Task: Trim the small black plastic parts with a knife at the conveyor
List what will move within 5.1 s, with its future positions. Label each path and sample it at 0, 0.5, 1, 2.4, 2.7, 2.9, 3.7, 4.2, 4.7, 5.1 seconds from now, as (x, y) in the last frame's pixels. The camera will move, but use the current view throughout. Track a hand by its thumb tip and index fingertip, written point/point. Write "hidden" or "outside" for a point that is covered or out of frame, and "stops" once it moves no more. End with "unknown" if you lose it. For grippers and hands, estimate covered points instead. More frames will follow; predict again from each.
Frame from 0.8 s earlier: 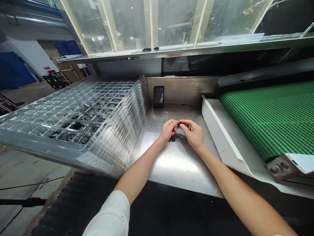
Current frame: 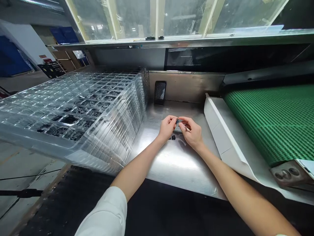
small metal craft knife: (187, 128) (189, 129) (194, 127) (190, 129) (192, 127) (193, 126) (194, 126) (184, 124) (185, 126) (186, 128)
left hand: (177, 117)/(177, 120) (182, 120)/(180, 123) (184, 120)/(185, 122) (181, 118)/(183, 118) (183, 118)/(184, 121) (183, 120)/(184, 121) (185, 120)/(185, 121) (179, 116)/(180, 117) stops
right hand: (180, 124)/(179, 120) (183, 124)/(182, 126) (186, 122)/(184, 124) (181, 124)/(181, 124) unknown

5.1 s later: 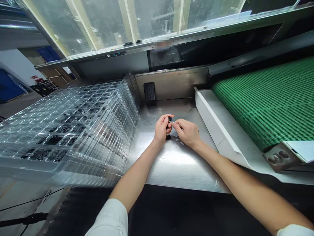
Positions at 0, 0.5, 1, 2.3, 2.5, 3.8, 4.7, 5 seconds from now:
small metal craft knife: (178, 126) (178, 126) (179, 127) (180, 127) (178, 127) (175, 131) (183, 120) (187, 120)
left hand: (170, 116)/(172, 117) (171, 116)/(173, 117) (171, 117)/(173, 117) (164, 118)/(165, 118) (162, 119)/(163, 118) (166, 119)/(168, 120) (172, 118)/(172, 121) (175, 118)/(174, 120)
right hand: (174, 123)/(175, 128) (174, 122)/(175, 127) (174, 122)/(176, 128) (173, 124)/(173, 127) (172, 126)/(170, 125) (169, 130)/(166, 126) (174, 121)/(174, 119) (175, 120)/(176, 118)

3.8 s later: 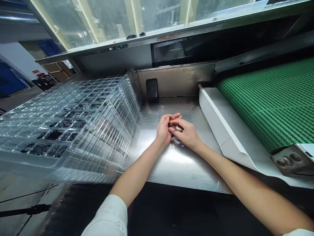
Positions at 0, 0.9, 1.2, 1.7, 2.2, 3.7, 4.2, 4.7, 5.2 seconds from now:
small metal craft knife: (178, 128) (187, 118) (191, 118) (187, 119) (186, 121) (183, 124) stops
small black plastic part: (170, 123) (176, 118) (178, 117) (175, 120) stops
left hand: (169, 116)/(171, 117) (176, 115)/(176, 119) (178, 115)/(177, 117) (176, 117)/(174, 118) (175, 115)/(175, 116) stops
right hand: (172, 128)/(169, 123) (178, 118)/(177, 117) (179, 117)/(179, 115) (176, 120)/(177, 118) (177, 118)/(176, 115) (178, 120)/(178, 124) stops

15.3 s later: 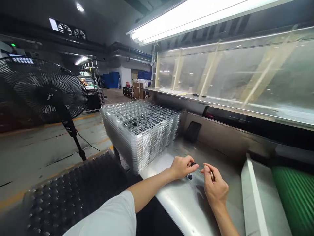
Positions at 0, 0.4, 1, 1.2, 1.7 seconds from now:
small black plastic part: (193, 165) (195, 171) hidden hidden hidden
left hand: (198, 166)/(194, 163) (199, 176)/(195, 168) (177, 175)/(186, 173) (155, 108)/(161, 107) (148, 104)/(151, 105)
right hand: (205, 167)/(204, 165) (194, 167)/(197, 166) (200, 170)/(201, 170) stops

